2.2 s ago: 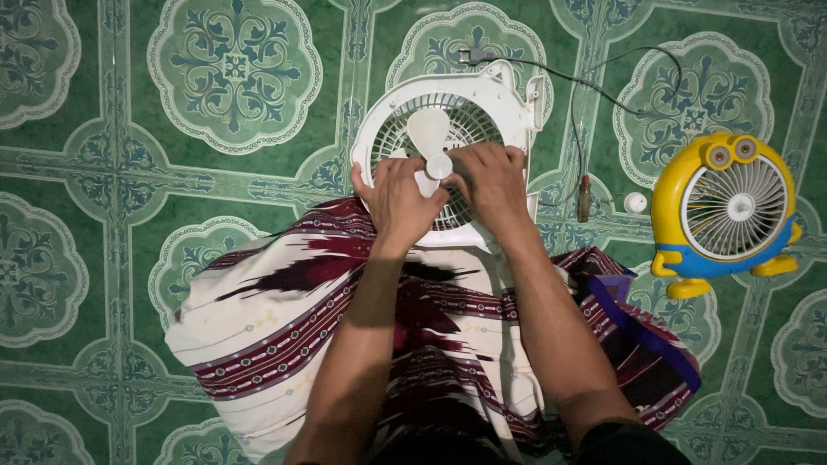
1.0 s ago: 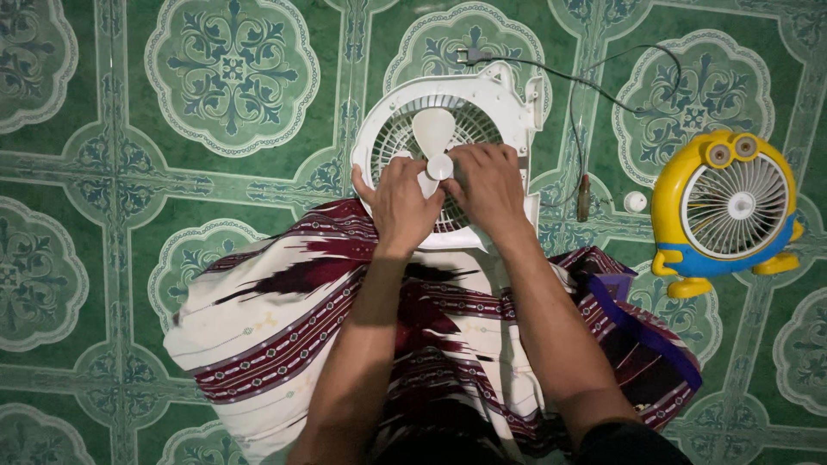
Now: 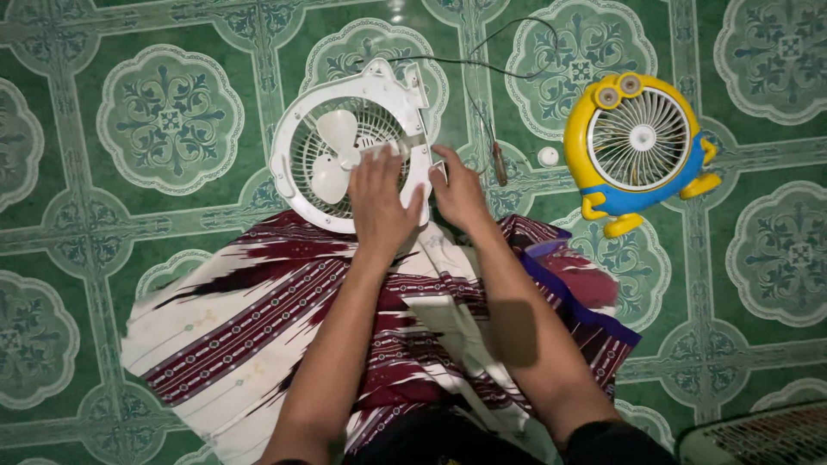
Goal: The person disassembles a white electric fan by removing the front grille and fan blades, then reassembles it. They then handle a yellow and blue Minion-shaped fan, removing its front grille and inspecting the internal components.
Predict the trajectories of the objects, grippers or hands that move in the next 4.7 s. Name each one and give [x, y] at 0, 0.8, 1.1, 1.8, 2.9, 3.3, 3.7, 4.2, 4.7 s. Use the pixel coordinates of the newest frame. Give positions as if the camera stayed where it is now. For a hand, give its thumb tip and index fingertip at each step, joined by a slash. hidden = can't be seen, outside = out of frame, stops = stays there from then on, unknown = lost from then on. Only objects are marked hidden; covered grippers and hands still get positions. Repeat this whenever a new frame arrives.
white fan body with rear grille: [351, 152] [334, 147] [348, 139] [360, 136] [371, 140] [385, 169] stops
white three-blade fan propeller: [349, 158] [330, 146] [343, 139] [356, 133] [370, 138] [382, 165] stops
left hand: [421, 187]/[397, 153] [372, 229]/[381, 195] [352, 234]/[371, 201] [317, 180]/[281, 160] [314, 178]/[298, 157] [367, 177]/[334, 144] [442, 184]/[422, 143] [576, 190]/[566, 147] [639, 194]/[634, 153]
right hand: [435, 175]/[438, 153] [417, 148]/[434, 105] [430, 157]/[450, 107] [431, 157]/[443, 131] [446, 161]/[445, 155] [430, 172]/[452, 129] [446, 183]/[471, 137] [587, 187]/[610, 144] [667, 201]/[719, 184]

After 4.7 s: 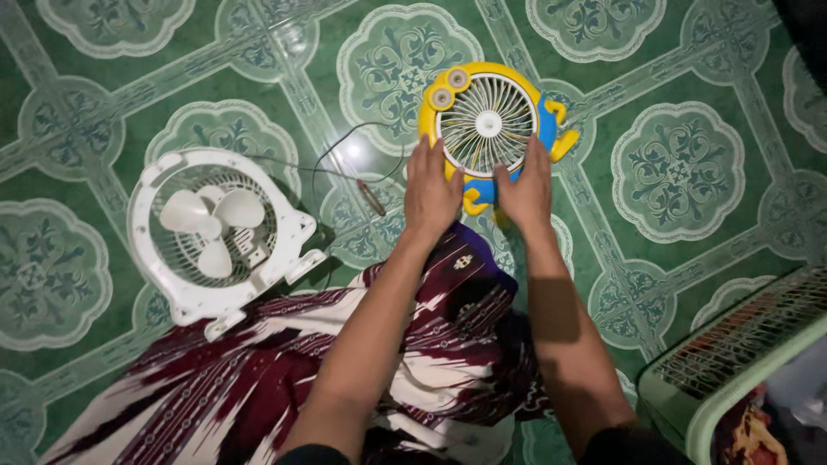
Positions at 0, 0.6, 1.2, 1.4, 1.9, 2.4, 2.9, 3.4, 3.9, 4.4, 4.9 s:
yellow and blue Minion fan cover: [487, 130] [484, 148] [484, 150] [485, 151] [490, 156] [475, 143] [375, 173] [300, 219] [265, 225] [267, 217] [266, 212]
left hand: [459, 173]/[438, 139] [463, 165]/[426, 133] [463, 166]/[416, 134] [459, 153]/[433, 145] [463, 154]/[422, 149] [439, 142]/[413, 127] [303, 175]/[268, 144] [221, 256]/[155, 223] [167, 276]/[138, 262] [167, 262]/[152, 251] [171, 258]/[145, 250]
right hand: [499, 166]/[536, 135] [522, 148]/[561, 128] [538, 151]/[567, 134] [540, 138]/[569, 132] [536, 147]/[568, 147] [516, 143]/[561, 112] [390, 162]/[419, 129] [289, 219]/[330, 185] [276, 217]/[290, 193] stops

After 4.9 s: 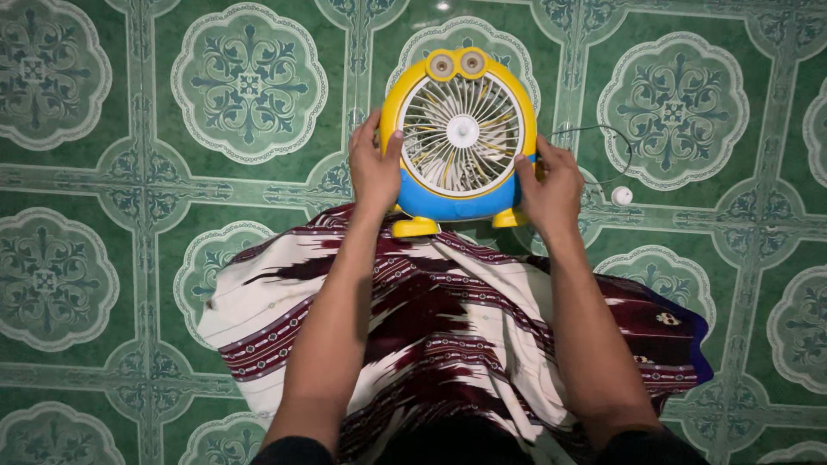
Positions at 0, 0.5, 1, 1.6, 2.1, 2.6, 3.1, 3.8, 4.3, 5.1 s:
left hand: [399, 134]/[375, 112] [400, 142]/[376, 121] [400, 138]/[373, 116] [395, 140]/[367, 123] [389, 151]/[379, 141] [379, 156]/[372, 138] [376, 173]/[371, 165] [379, 175]/[374, 167] [379, 162]/[374, 157] [396, 136]/[374, 125]
right hand: [520, 158]/[540, 138] [520, 155]/[540, 136] [520, 158]/[539, 137] [518, 161]/[537, 140] [518, 162]/[532, 144] [539, 171]/[542, 150] [540, 172]/[533, 164] [538, 175]/[532, 166] [535, 166]/[533, 151] [505, 136]/[528, 108]

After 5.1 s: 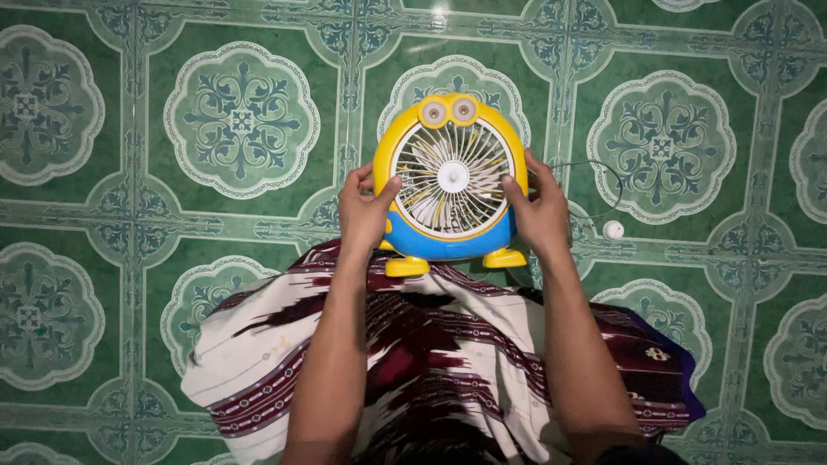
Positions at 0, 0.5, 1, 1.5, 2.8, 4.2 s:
white fan body with rear grille: [451, 178] [449, 177] [451, 179] [507, 162] stops
yellow and blue Minion fan cover: [452, 178] [451, 179] [452, 179] [510, 161] stops
left hand: [397, 179]/[374, 166] [415, 182]/[369, 167] [408, 175]/[371, 162] [422, 195]/[383, 160] [428, 35]/[425, 13] [430, 159]/[414, 139]
right hand: [505, 181]/[527, 153] [483, 180]/[525, 158] [489, 182]/[529, 150] [467, 192]/[498, 153] [434, 38]/[442, 7] [465, 147]/[469, 146]

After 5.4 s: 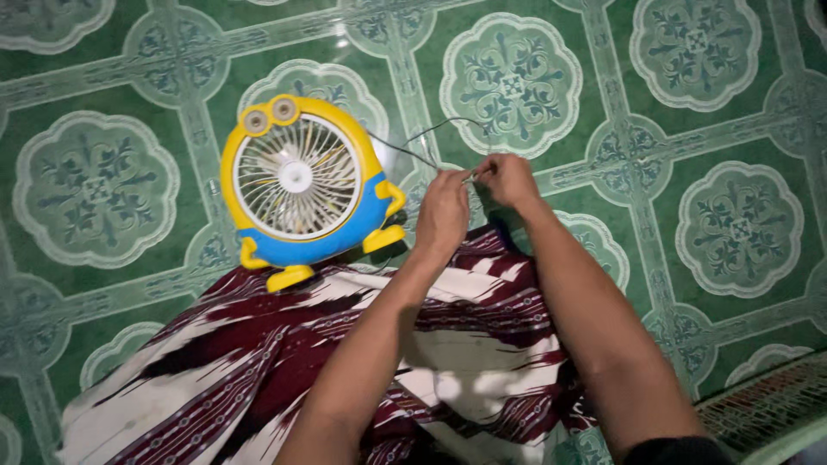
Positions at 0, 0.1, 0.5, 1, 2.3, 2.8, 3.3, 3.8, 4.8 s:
white fan body with rear grille: [301, 183] [301, 183] [301, 183] [297, 190] [269, 181] [190, 190] [181, 179] [215, 173] [325, 173]
yellow and blue Minion fan cover: [300, 182] [300, 182] [300, 182] [296, 189] [270, 174] [244, 177] [236, 172] [258, 156] [299, 178]
left hand: [463, 187]/[467, 171] [465, 190]/[467, 172] [467, 189]/[459, 169] [267, 202]/[235, 186] [226, 209]/[205, 197] [213, 222]/[167, 207] [239, 222]/[179, 200] [269, 215]/[228, 183] [243, 213]/[230, 209]
right hand: [480, 179]/[481, 172] [480, 179]/[480, 173] [475, 173]/[474, 157] [369, 175]/[389, 149] [360, 164]/[351, 153] [329, 205]/[333, 171] [291, 229]/[299, 192] [303, 214]/[307, 174] [388, 182]/[379, 157]

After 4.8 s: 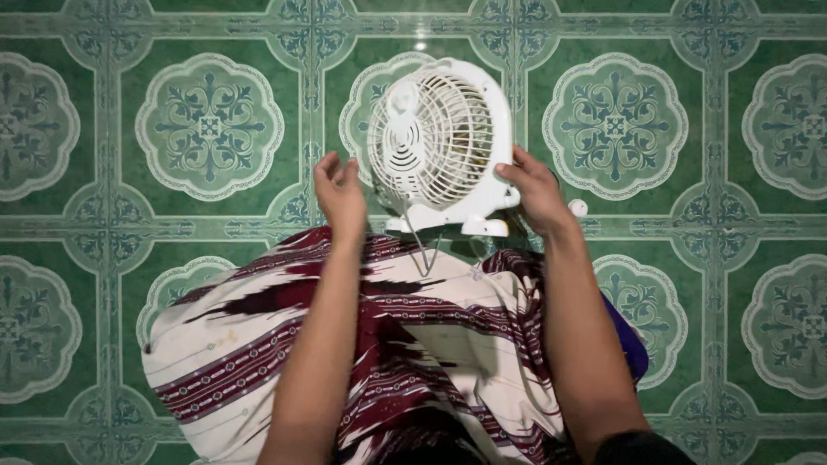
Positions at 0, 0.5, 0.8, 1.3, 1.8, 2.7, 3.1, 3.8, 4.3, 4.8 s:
white fan body with rear grille: [439, 145] [410, 158] [408, 157] [411, 156] [413, 151] [419, 138] stops
left hand: [353, 162]/[339, 156] [349, 188]/[348, 178] [350, 189]/[350, 184] [354, 185]/[349, 180] [374, 197]/[345, 183] [404, 179]/[389, 158] [553, 199]/[553, 191] [558, 210]/[560, 205] [551, 203]/[552, 196] [489, 192]/[487, 176]
right hand: [497, 168]/[491, 143] [467, 171]/[456, 159] [467, 173]/[458, 160] [469, 173]/[471, 165] [460, 198]/[479, 159] [508, 179]/[516, 163] [575, 197]/[578, 192] [567, 209]/[569, 205] [560, 198]/[560, 200] [505, 176]/[507, 176]

